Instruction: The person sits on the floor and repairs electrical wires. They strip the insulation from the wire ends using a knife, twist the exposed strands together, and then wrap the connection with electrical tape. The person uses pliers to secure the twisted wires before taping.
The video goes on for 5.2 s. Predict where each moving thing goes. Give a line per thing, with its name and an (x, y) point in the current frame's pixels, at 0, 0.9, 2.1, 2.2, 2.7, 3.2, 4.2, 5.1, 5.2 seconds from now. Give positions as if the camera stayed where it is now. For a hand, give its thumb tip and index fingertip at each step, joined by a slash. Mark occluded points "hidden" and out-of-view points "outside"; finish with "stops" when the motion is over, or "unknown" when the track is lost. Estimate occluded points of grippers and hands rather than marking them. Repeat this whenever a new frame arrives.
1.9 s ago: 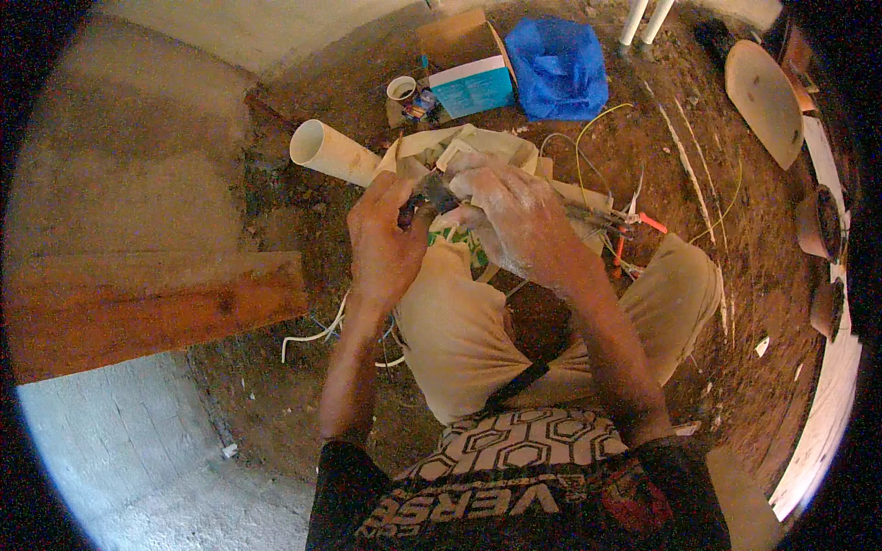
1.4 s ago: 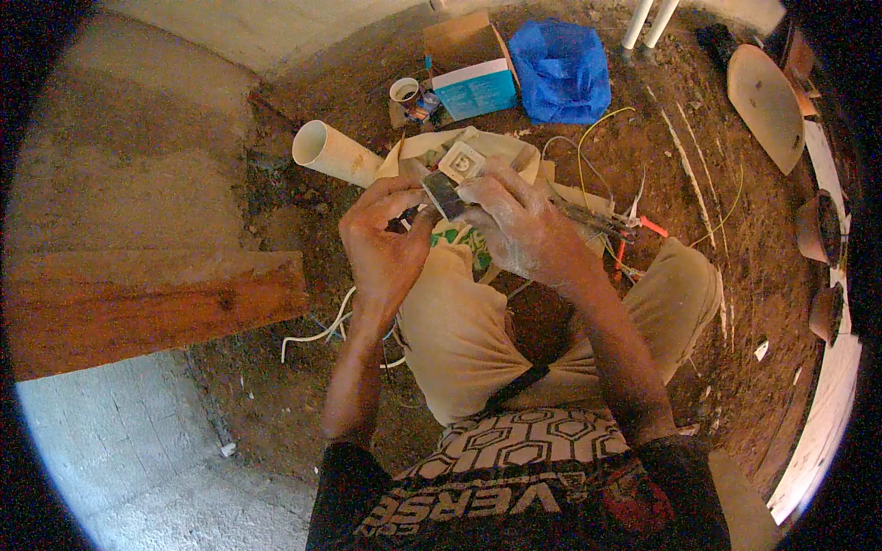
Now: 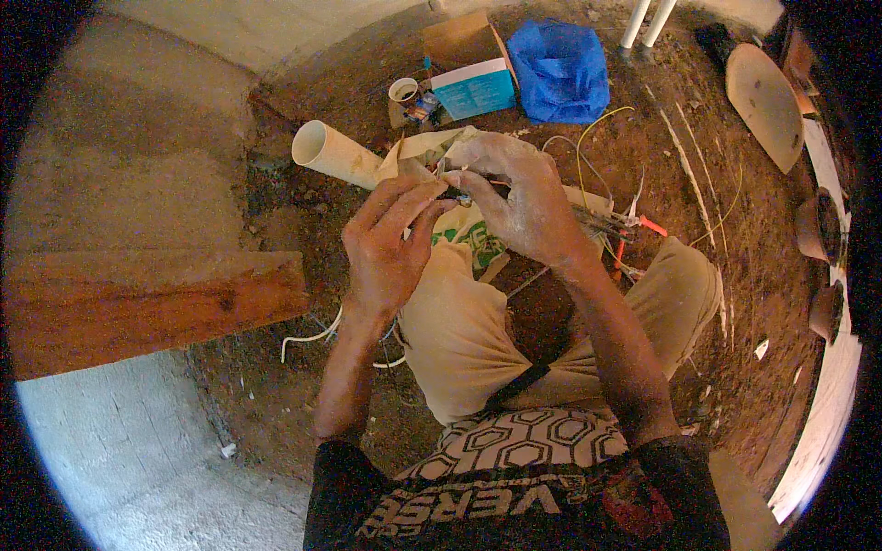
roll of black electrical tape: (453, 190) (446, 221) (453, 180) (455, 167) (450, 180) (456, 203) (429, 179) (454, 206) (453, 209)
left hand: (435, 207)/(440, 180) (420, 218)/(435, 202) (428, 191)/(435, 177) (432, 195)/(438, 180) (445, 202)/(442, 192) (433, 216)/(446, 191) (422, 178)/(400, 165) (428, 191)/(434, 186) (424, 190)/(430, 186)
right hand: (460, 181)/(457, 161) (473, 199)/(459, 194) (459, 207)/(467, 176) (454, 193)/(467, 166) (459, 174)/(464, 154) (495, 197)/(464, 180) (470, 204)/(456, 181) (454, 228)/(468, 200) (451, 231)/(466, 196)

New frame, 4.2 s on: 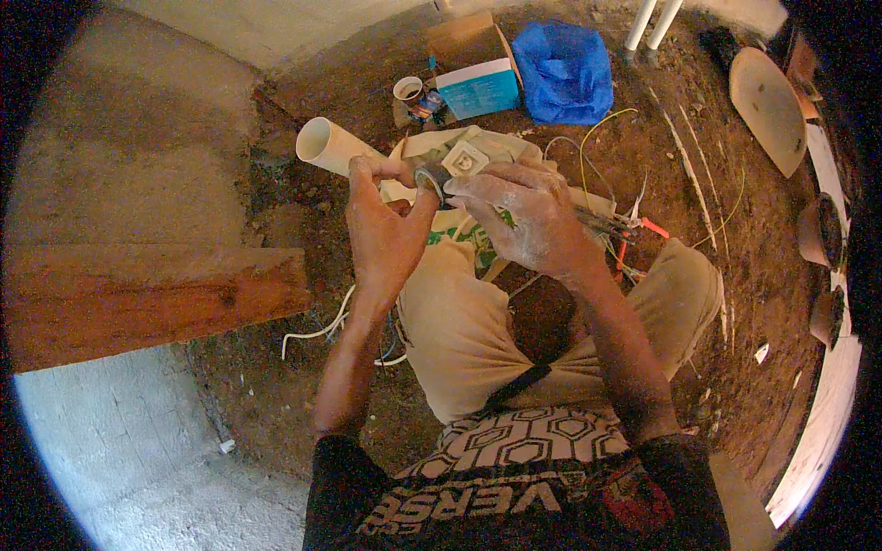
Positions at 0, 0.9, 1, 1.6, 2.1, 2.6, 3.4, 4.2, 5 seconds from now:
roll of black electrical tape: (433, 185) (458, 212) (457, 215) (468, 183) (463, 178) (461, 219) (464, 184) (470, 235) (461, 189)
left hand: (425, 183)/(403, 170) (432, 196)/(438, 192) (428, 196)/(434, 191) (449, 213)/(445, 197) (455, 222)/(447, 206) (445, 224)/(449, 207) (452, 227)/(455, 212) (445, 221)/(444, 222) (451, 228)/(450, 212)
right hand: (474, 210)/(460, 187) (458, 233)/(472, 206) (454, 237)/(470, 203) (477, 184)/(491, 163) (467, 179)/(479, 160) (464, 235)/(484, 214) (475, 201)/(488, 183) (465, 236)/(467, 223) (477, 214)/(469, 181)

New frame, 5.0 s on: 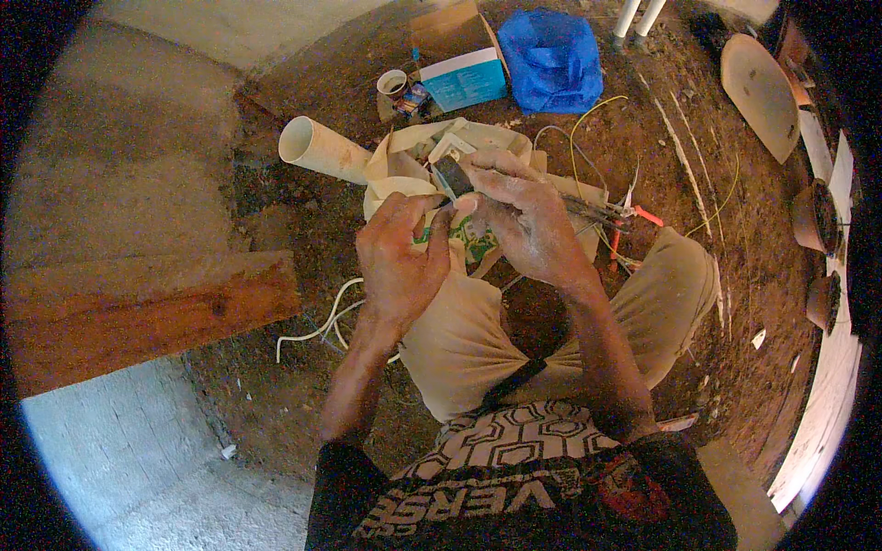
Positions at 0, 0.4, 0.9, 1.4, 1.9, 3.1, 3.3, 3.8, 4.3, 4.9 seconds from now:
roll of black electrical tape: (451, 176) (458, 195) (479, 224) (478, 207) (470, 211) (481, 175) (486, 169) (489, 171) (484, 188) (483, 173)
white cable with blue wire: (332, 318) (335, 319) (336, 320) (337, 330) (335, 328) (369, 303) (368, 298) (315, 297) (320, 314) (320, 321)
left hand: (442, 216)/(440, 200) (440, 222)/(442, 209) (455, 211)/(459, 191) (463, 195)/(458, 187) (460, 183)/(450, 180) (427, 160)/(433, 172) (424, 154)/(430, 168) (397, 159)/(384, 179) (415, 166)/(391, 175) (431, 187)/(394, 145)
right hand: (467, 201)/(459, 168) (450, 185)/(446, 177) (494, 210)/(470, 174) (491, 208)/(480, 201) (482, 186)/(465, 183) (457, 174)/(469, 133) (449, 173)/(461, 133) (452, 169)/(465, 154) (460, 187)/(462, 175) (461, 176)/(448, 156)

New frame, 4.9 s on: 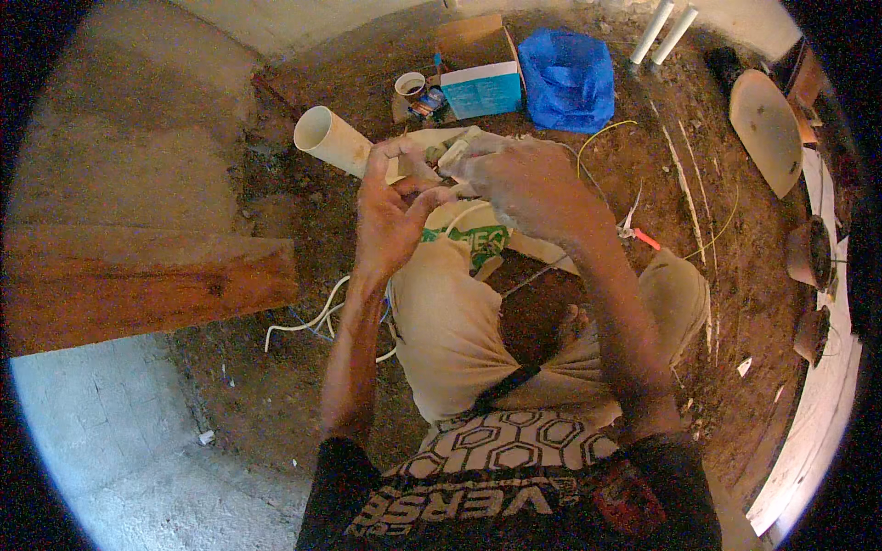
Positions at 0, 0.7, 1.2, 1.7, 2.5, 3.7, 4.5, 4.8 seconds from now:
roll of black electrical tape: (497, 185) (498, 166) (527, 183) (557, 202) (577, 195) hidden hidden hidden
white cable with blue wire: (328, 311) (324, 313) (325, 316) (328, 318) (389, 294) stops
left hand: (447, 193)/(417, 149) (470, 196)/(467, 192) (446, 193)/(448, 200) (483, 197)/(481, 190) (523, 185)/(521, 172) (537, 195)/(528, 182) (521, 197)/(514, 178) (519, 200)/(515, 188)
right hand: (477, 185)/(466, 165) (489, 179)/(488, 174) (506, 198)/(499, 183) (526, 192)/(521, 184) (548, 166)/(550, 162) (543, 178)/(549, 175) (565, 188)/(541, 159) (579, 195)/(544, 172)

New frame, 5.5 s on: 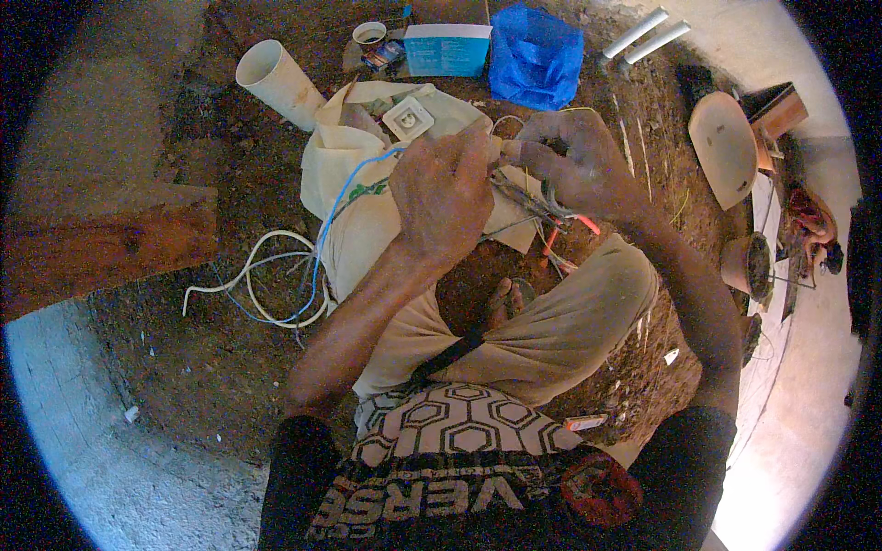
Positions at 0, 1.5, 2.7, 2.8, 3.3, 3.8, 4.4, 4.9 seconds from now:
roll of black electrical tape: (553, 197) hidden hidden hidden hidden (512, 210) stops
white cable with blue wire: (317, 256) (271, 259) (362, 288) (365, 279) (385, 259) (332, 231) (317, 241) (324, 238)
dark metal pliers: (525, 200) (525, 200) (525, 200) (525, 200) (525, 200) (526, 189) (526, 188) (590, 170)
left hand: (485, 163)/(488, 151) (490, 193)/(492, 182) (502, 219)/(500, 205) (486, 197)/(483, 183) (497, 203)/(495, 190) (500, 196)/(500, 186) (493, 193)/(490, 184) (495, 215)/(497, 197)
right hand: (520, 148)/(523, 155) (547, 194)/(520, 184) (554, 206)/(537, 187) (549, 180)/(536, 158) (499, 218)/(495, 203) (520, 214)/(519, 196) (539, 213)/(539, 199) (634, 203)/(617, 182)

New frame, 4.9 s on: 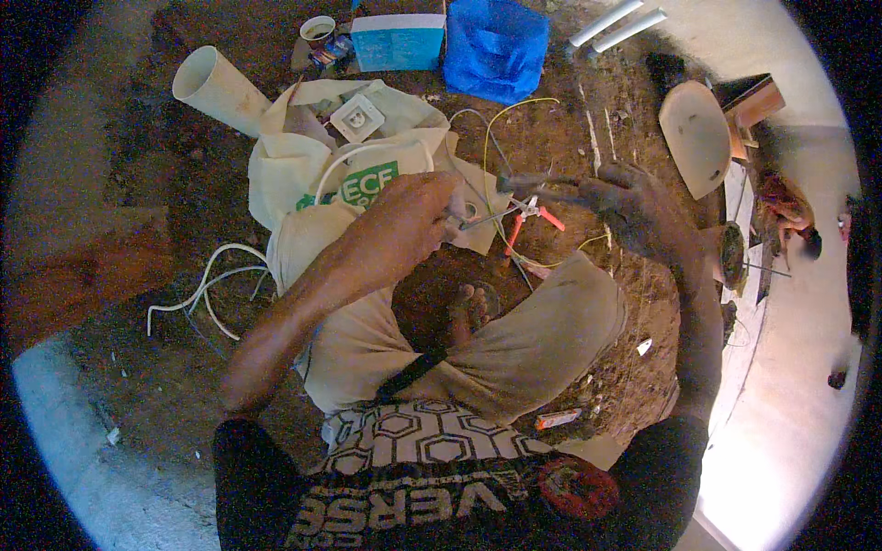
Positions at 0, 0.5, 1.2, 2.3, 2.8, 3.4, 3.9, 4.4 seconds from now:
dark metal pliers: (551, 190) (510, 222) (496, 235) (481, 227) (474, 235) (476, 239) (475, 238) (487, 235)
left hand: (446, 229)/(447, 210) (445, 236)/(445, 229) (438, 236)/(445, 219) (418, 227)/(440, 201) (415, 227)/(435, 198) (428, 237)/(443, 199) (431, 241)/(441, 205) (426, 224)/(440, 202)
right hand: (603, 209)/(584, 187) (601, 234)/(565, 215) (597, 242)/(557, 209) (598, 228)/(542, 182) (588, 235)/(546, 189) (585, 229)/(547, 192) (587, 226)/(548, 192) (592, 243)/(551, 195)

